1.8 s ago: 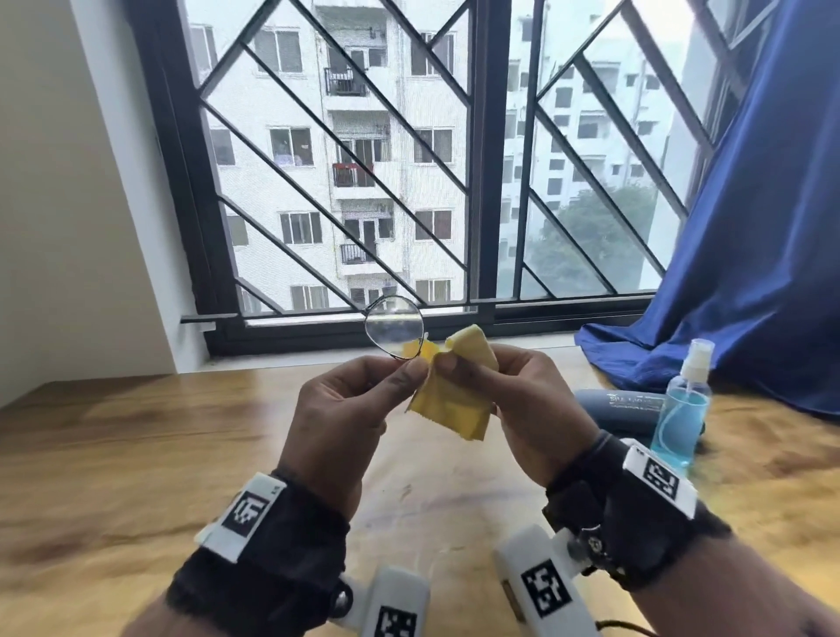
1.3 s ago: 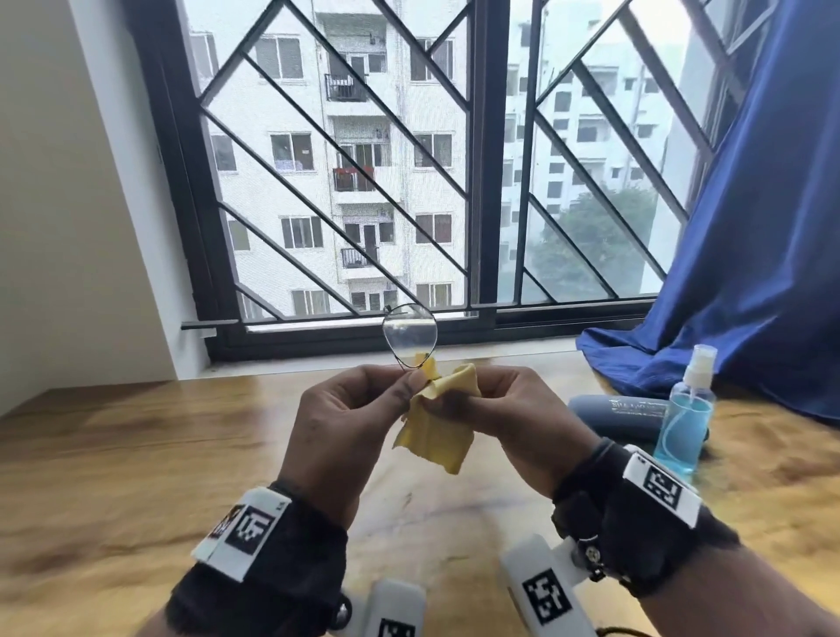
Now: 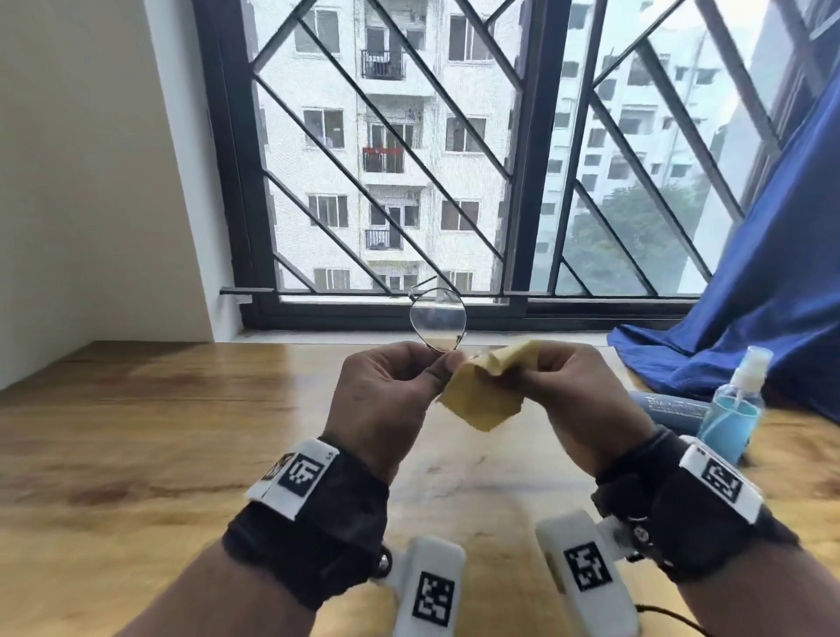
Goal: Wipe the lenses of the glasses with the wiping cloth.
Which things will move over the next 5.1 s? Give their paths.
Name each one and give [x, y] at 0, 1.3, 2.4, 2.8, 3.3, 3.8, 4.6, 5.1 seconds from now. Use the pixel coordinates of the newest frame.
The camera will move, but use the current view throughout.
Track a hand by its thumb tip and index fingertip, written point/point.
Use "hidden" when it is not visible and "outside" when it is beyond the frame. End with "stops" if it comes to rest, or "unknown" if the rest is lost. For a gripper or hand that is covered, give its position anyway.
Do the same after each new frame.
thin metal-framed glasses: [450, 355] [456, 360] [494, 391] [513, 421] [510, 410] [507, 406] [478, 383] [477, 396]
yellow wiping cloth: [483, 387] [496, 383] [524, 359] [507, 376] [510, 379] [487, 361] [493, 367] [498, 378]
left hand: [462, 356]/[463, 363] [463, 365]/[464, 370] [495, 392]/[489, 399] [511, 408]/[509, 410] [522, 405]/[512, 408] [514, 402]/[507, 397] [474, 363]/[474, 362] [485, 375]/[476, 381]
right hand: [483, 385]/[484, 373] [483, 378]/[486, 373] [536, 320]/[518, 358] [486, 365]/[482, 374] [491, 368]/[485, 376] [488, 374]/[477, 362] [495, 370]/[481, 346] [501, 351]/[489, 345]

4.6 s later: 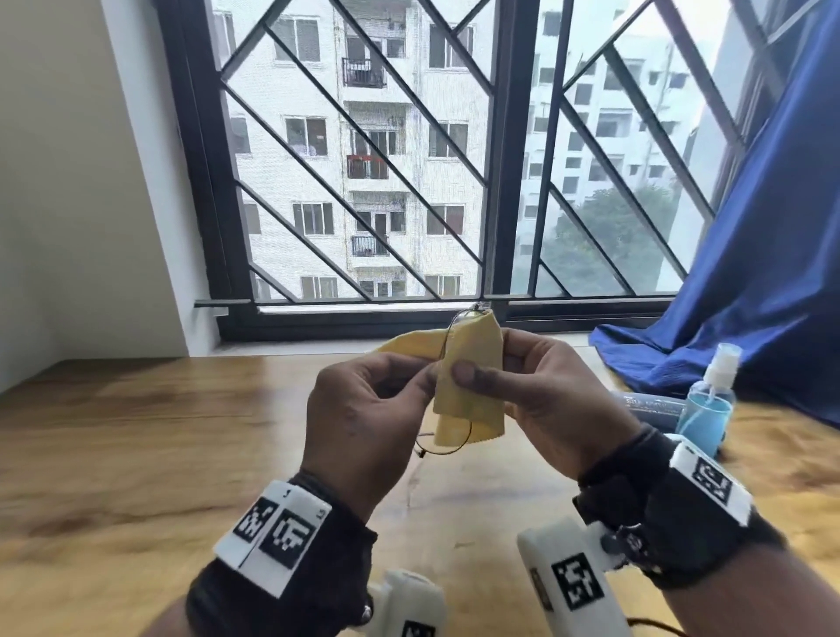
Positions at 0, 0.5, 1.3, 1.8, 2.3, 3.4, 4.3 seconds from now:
thin metal-framed glasses: [450, 391] [450, 405] [465, 418] [467, 398] [448, 390] [466, 411] [459, 402]
yellow wiping cloth: [466, 374] [471, 385] [477, 387] [463, 368] [463, 373] [487, 381] [471, 389]
left hand: [445, 371]/[445, 370] [456, 383]/[448, 389] [466, 392]/[462, 392] [471, 387]/[462, 391] [447, 378]/[442, 381] [471, 392]/[463, 390] [459, 391]/[456, 396]
right hand: [466, 377]/[454, 353] [472, 359]/[463, 352] [467, 355]/[471, 351] [490, 337]/[480, 335] [488, 356]/[470, 339] [493, 341]/[484, 340] [466, 364]/[463, 349]

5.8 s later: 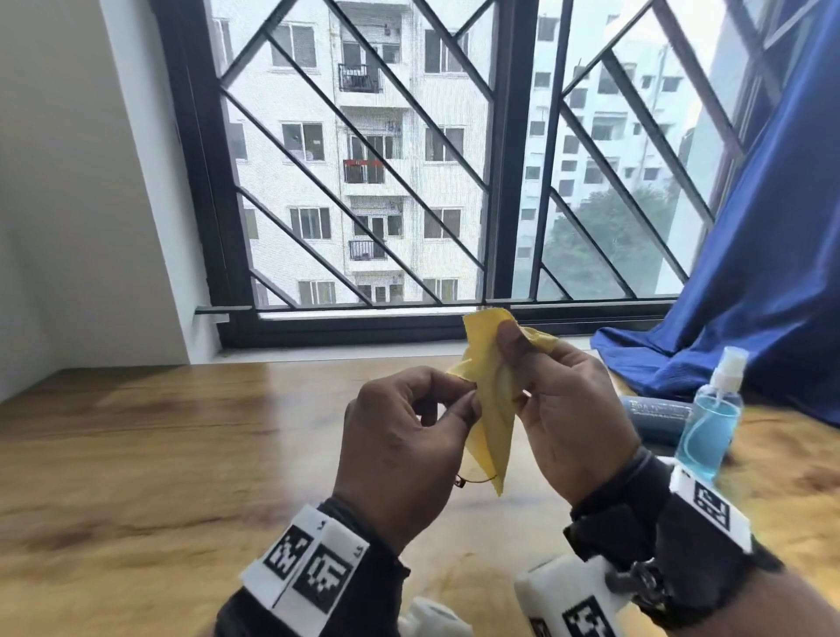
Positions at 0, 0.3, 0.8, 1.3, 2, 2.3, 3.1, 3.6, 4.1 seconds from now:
thin metal-framed glasses: [480, 420] [483, 421] [467, 402] [477, 397] [476, 414] [466, 407] [473, 390] [486, 419] [484, 420]
yellow wiping cloth: [493, 387] [503, 389] [479, 388] [500, 383] [494, 397] [477, 391] [480, 351] [492, 393] [496, 394]
left hand: [488, 399]/[481, 400] [491, 396]/[488, 400] [456, 386]/[460, 389] [472, 380]/[469, 384] [465, 397]/[464, 405] [455, 388]/[459, 392] [460, 383]/[460, 389] [487, 403]/[479, 408] [487, 406]/[475, 412]
right hand: [507, 333]/[495, 353] [504, 327]/[488, 351] [484, 371]/[469, 348] [518, 339]/[501, 336] [490, 383]/[483, 356] [479, 398]/[465, 369] [500, 350]/[479, 320] [486, 350]/[502, 302] [487, 350]/[498, 301]

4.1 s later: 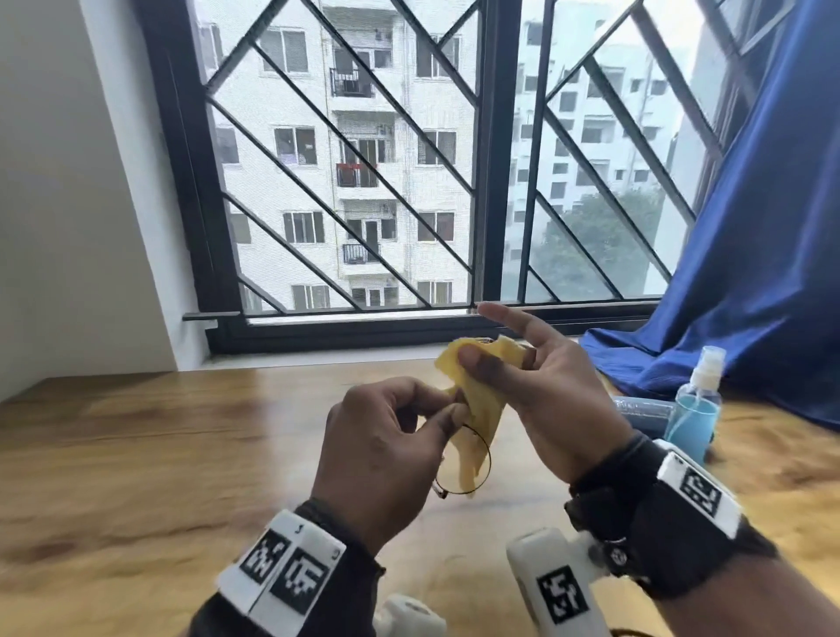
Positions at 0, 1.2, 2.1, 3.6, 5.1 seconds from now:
thin metal-framed glasses: [466, 423] [470, 427] [481, 367] [497, 351] [438, 357]
yellow wiping cloth: [478, 397] [487, 404] [488, 359] [494, 354] [447, 410]
left hand: [468, 409]/[457, 415] [472, 419]/[467, 421] [440, 383]/[444, 388] [478, 419]/[476, 412] [430, 369]/[429, 363]
right hand: [467, 353]/[480, 305] [481, 343]/[472, 312] [497, 338]/[511, 289] [501, 324]/[500, 304] [431, 421]/[469, 276]

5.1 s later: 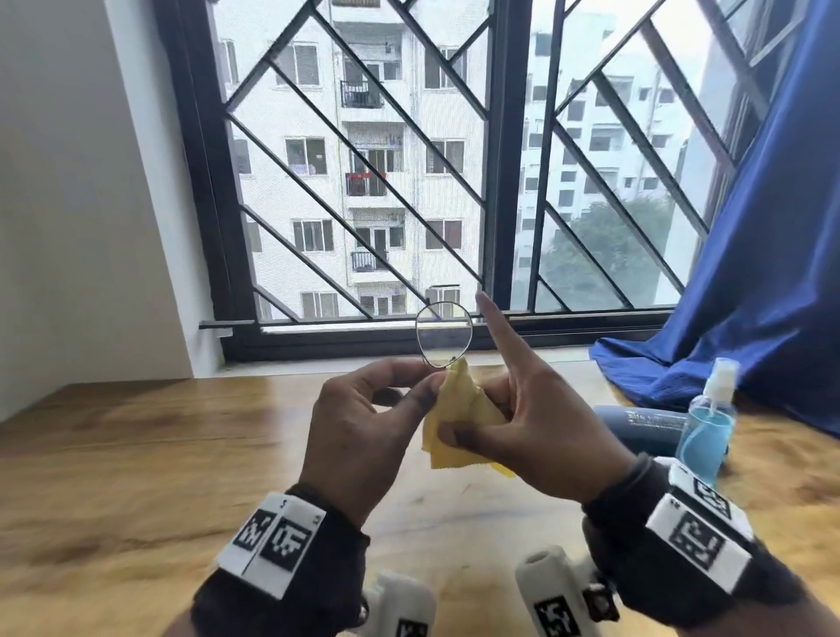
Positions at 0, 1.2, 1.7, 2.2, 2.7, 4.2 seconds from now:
thin metal-framed glasses: [450, 368] [459, 395] [467, 400] [465, 397] [469, 411] [462, 411]
yellow wiping cloth: [459, 420] [501, 393] [499, 383] [490, 359] [478, 382] [476, 383]
left hand: [442, 379]/[441, 374] [448, 394]/[448, 392] [461, 398]/[458, 397] [460, 399]/[456, 398] [468, 411]/[467, 406] [456, 411]/[467, 405]
right hand: [444, 431]/[481, 288] [482, 364]/[498, 331] [519, 326]/[503, 315] [525, 341]/[509, 309] [482, 370]/[503, 339] [473, 397]/[457, 367]

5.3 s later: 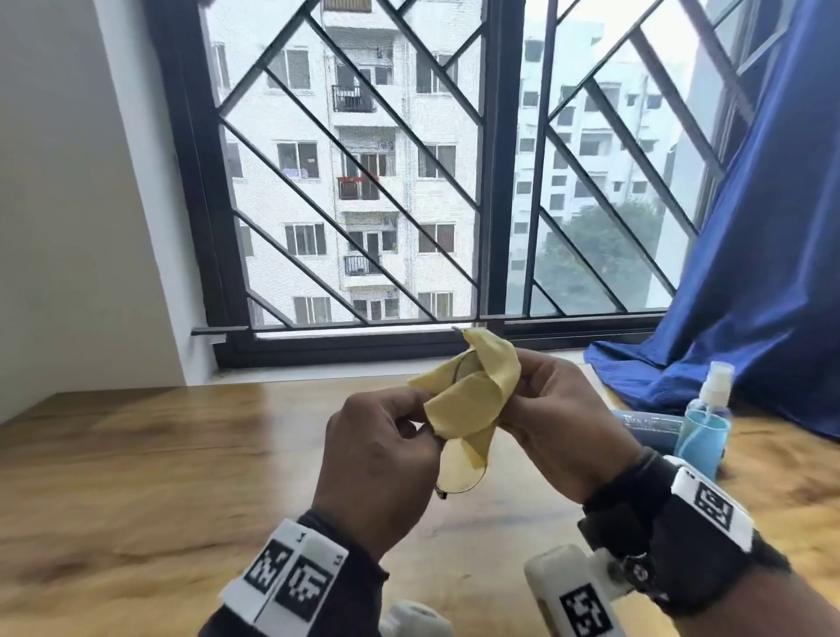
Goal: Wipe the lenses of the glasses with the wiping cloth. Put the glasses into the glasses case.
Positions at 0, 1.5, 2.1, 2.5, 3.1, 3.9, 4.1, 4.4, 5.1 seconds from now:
thin metal-framed glasses: [459, 420] [452, 371] [429, 397] [430, 407] [431, 456] [431, 475] stops
yellow wiping cloth: [471, 393] [645, 589] stops
dark blue glasses case: [648, 432] [648, 432] [648, 432] [648, 432] [648, 432] [648, 432] [625, 435] [599, 438] [471, 387]
left hand: [449, 422]/[460, 412] [431, 394]/[428, 395] [368, 386]/[357, 378] [365, 405]/[384, 395] [372, 436]/[372, 447] [371, 428]/[368, 444] [395, 415]/[395, 430] [415, 419]/[414, 438] [387, 371]/[401, 394]
right hand: [471, 409]/[462, 383] [475, 326]/[490, 338] [489, 378]/[489, 381] [488, 384]/[489, 383] [484, 443]/[484, 448] [504, 434]/[508, 439] [574, 415]/[552, 384] [591, 426]/[583, 397] [477, 415]/[466, 356]

